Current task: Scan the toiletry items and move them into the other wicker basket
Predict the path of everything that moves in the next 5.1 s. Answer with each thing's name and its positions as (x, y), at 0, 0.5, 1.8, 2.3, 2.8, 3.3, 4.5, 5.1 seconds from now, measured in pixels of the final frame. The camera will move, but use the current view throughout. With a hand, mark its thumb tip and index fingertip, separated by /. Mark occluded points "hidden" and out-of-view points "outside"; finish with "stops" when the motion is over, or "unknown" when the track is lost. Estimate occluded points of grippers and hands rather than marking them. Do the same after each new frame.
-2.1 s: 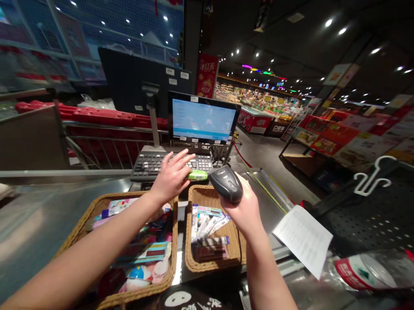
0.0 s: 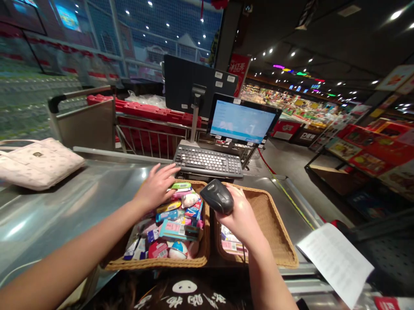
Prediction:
black barcode scanner: (217, 196) (196, 207) (201, 224) (272, 213) (277, 209) (277, 209) (267, 201) (250, 201)
small green toiletry item: (181, 186) (162, 207) (139, 251) stops
white and blue toothbrush pack: hidden hidden hidden (236, 223) (236, 223) hidden (255, 182) (238, 181)
left hand: (174, 188)/(175, 187) (152, 210)/(155, 205) (172, 215)/(177, 209) (233, 207)/(247, 209) unknown
right hand: (220, 211)/(214, 197) (201, 222)/(194, 209) (205, 242)/(198, 216) (275, 228)/(269, 206) (281, 224)/(276, 202) (280, 224)/(276, 203) (270, 215)/(265, 200) (254, 216)/(248, 199)

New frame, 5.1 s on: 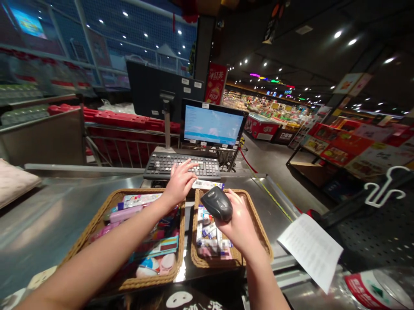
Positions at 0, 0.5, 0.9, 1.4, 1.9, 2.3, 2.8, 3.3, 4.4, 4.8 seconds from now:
black barcode scanner: (217, 203) (204, 207) (196, 212) (188, 219) (193, 222) (237, 215) (252, 215) (254, 213) (234, 184) (209, 179)
white and blue toothbrush pack: (207, 184) (181, 189) (167, 201) (154, 225) (155, 229) hidden hidden hidden (145, 233) (145, 233)
white and blue toothbrush pack: hidden hidden hidden hidden hidden hidden (222, 225) hidden (215, 156) (199, 153)
left hand: (194, 178)/(196, 182) (166, 183)/(169, 188) (146, 197)/(150, 201) (132, 224)/(136, 229) (135, 230)/(141, 220) (197, 212)/(201, 207) (225, 216)/(232, 216) unknown
right hand: (221, 217)/(215, 201) (210, 223)/(201, 206) (201, 227)/(193, 210) (192, 232)/(186, 215) (197, 234)/(192, 218) (236, 227)/(238, 208) (253, 228)/(253, 206) (255, 225)/(255, 206) (233, 196)/(232, 178) (211, 192)/(207, 174)

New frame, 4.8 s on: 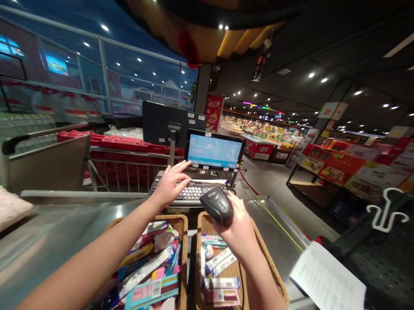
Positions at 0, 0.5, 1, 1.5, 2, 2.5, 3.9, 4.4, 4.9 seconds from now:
black barcode scanner: (217, 206) (209, 213) (200, 218) (192, 224) (181, 231) (176, 239) (268, 240) (269, 236) (270, 237)
white and blue toothbrush pack: (207, 181) (197, 184) (185, 189) (169, 202) (152, 224) (145, 238) stops
left hand: (189, 180)/(190, 186) (177, 185)/(179, 191) (163, 191)/(165, 196) (146, 204)/(149, 209) (134, 225)/(137, 230) (127, 245)/(125, 252) unknown
right hand: (219, 220)/(214, 201) (212, 229)/(207, 207) (204, 234)/(198, 211) (195, 241)/(190, 221) (183, 248)/(177, 229) (178, 259)/(173, 237) (271, 255)/(267, 233) (270, 250)/(266, 232) (273, 251)/(268, 231)

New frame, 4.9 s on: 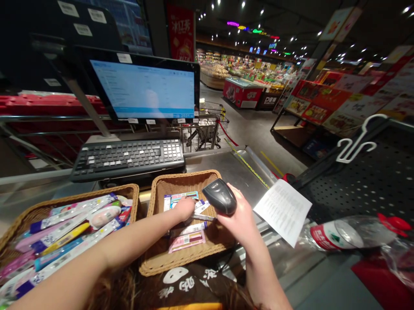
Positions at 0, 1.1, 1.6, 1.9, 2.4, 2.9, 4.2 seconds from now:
black barcode scanner: (220, 196) (180, 188) (107, 211) (69, 234) (35, 256) (31, 264) (33, 277)
left hand: (198, 211)/(198, 204) (124, 166)/(133, 172) (45, 174)/(71, 181) outside/(37, 192) outside outside outside
right hand: (220, 210)/(218, 191) (180, 205)/(178, 181) (116, 227)/(102, 202) (80, 251)/(60, 224) (50, 273)/(20, 243) (41, 284)/(15, 254) (38, 301)/(26, 269)

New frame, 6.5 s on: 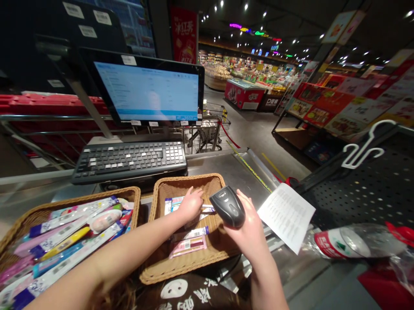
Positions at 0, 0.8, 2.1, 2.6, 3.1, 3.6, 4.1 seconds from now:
black barcode scanner: (227, 206) (179, 216) (78, 265) (52, 276) (30, 287) (59, 273) (185, 226)
white and blue toothbrush pack: (197, 209) (153, 179) outside outside outside hidden hidden
right hand: (228, 220)/(228, 198) (185, 232)/(175, 206) (89, 284)/(65, 256) (61, 299)/(42, 266) (41, 309)/(18, 277) (66, 293)/(51, 260) (184, 244)/(183, 216)

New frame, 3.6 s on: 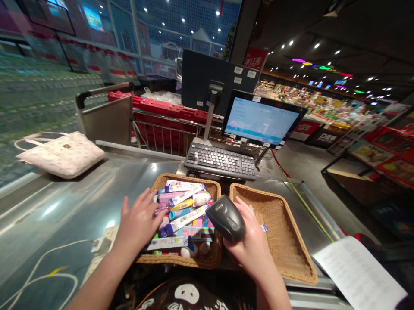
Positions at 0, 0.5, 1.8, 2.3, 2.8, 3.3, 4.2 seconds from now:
black barcode scanner: (226, 218) (295, 226) (333, 235) (325, 234) (311, 220) (276, 221) (245, 224)
white and blue toothbrush pack: (259, 228) (259, 228) (268, 227) (277, 202) (267, 179) (238, 163) (205, 177)
left hand: (165, 209)/(160, 211) (238, 209)/(237, 203) (263, 218)/(265, 222) (265, 197)/(262, 201) (252, 177)/(246, 182) (225, 163)/(219, 169) (194, 174)/(191, 179)
right hand: (227, 232)/(224, 208) (294, 239)/(295, 218) (331, 248)/(335, 227) (325, 246)/(327, 225) (312, 234)/(313, 211) (281, 237)/(276, 210) (250, 241)/(244, 218)

